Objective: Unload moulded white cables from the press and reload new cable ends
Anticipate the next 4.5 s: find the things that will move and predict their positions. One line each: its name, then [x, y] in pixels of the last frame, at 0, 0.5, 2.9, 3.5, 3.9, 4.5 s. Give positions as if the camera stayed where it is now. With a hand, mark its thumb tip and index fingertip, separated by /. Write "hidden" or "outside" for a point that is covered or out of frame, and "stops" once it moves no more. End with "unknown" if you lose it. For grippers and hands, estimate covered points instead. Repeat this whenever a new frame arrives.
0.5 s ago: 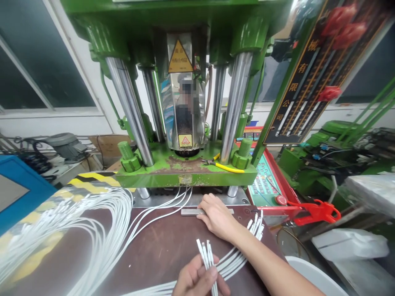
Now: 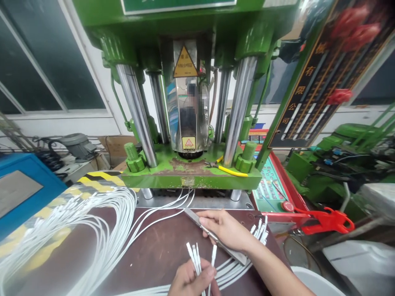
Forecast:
bunch of white cables with unmoulded ends: [201, 266] hidden hidden [208, 258] [208, 259] [203, 259]
right hand: [200, 220]/[194, 215] [201, 223]/[192, 214] [203, 223]/[193, 220] [205, 221]/[195, 217] [206, 220]/[195, 217] [207, 235]/[195, 222]

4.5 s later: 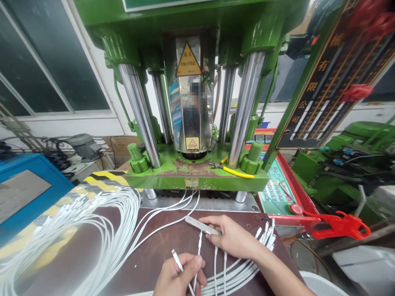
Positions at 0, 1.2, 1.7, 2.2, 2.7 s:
bunch of white cables with unmoulded ends: [207, 263] [180, 271] [176, 268] stops
grey metal connector holder bar: [216, 234] [193, 250] stops
yellow-handled cutters: [231, 169] [221, 173] [222, 210] [204, 244] [206, 241]
left hand: [201, 254]/[204, 272] [173, 263]/[173, 284] [173, 259]/[173, 278] [176, 256]/[177, 274] [180, 256]/[181, 276]
right hand: [211, 238]/[199, 224] [230, 180]/[231, 176] [212, 210]/[215, 208] [198, 250]/[197, 228] [203, 243]/[199, 219]

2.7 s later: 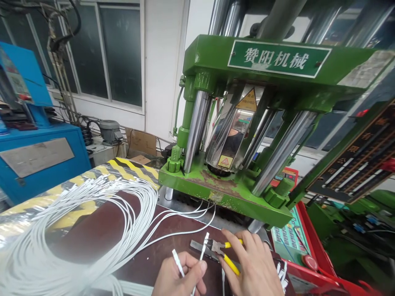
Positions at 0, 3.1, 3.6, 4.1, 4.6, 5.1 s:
bunch of white cables with unmoulded ends: [197, 267] [216, 277] [222, 288] [218, 279] [218, 276] [217, 275]
grey metal connector holder bar: [217, 256] [227, 254] [227, 255] [225, 253] stops
yellow-handled cutters: [226, 254] [249, 247] stops
right hand: [223, 255]/[223, 231] [219, 254]/[214, 239] [222, 256]/[217, 241] [222, 256]/[214, 241] stops

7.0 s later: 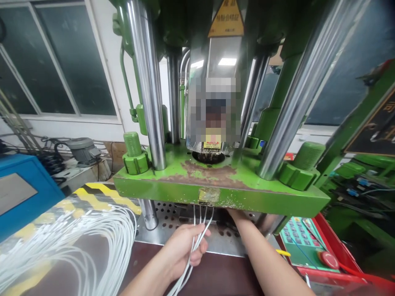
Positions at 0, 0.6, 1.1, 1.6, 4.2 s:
bunch of white cables with moulded ends: [197, 238] [201, 262] hidden hidden hidden
grey metal connector holder bar: hidden hidden outside outside [204, 238]
left hand: [206, 222]/[210, 233] [211, 235]/[219, 249] outside outside outside/[53, 289]

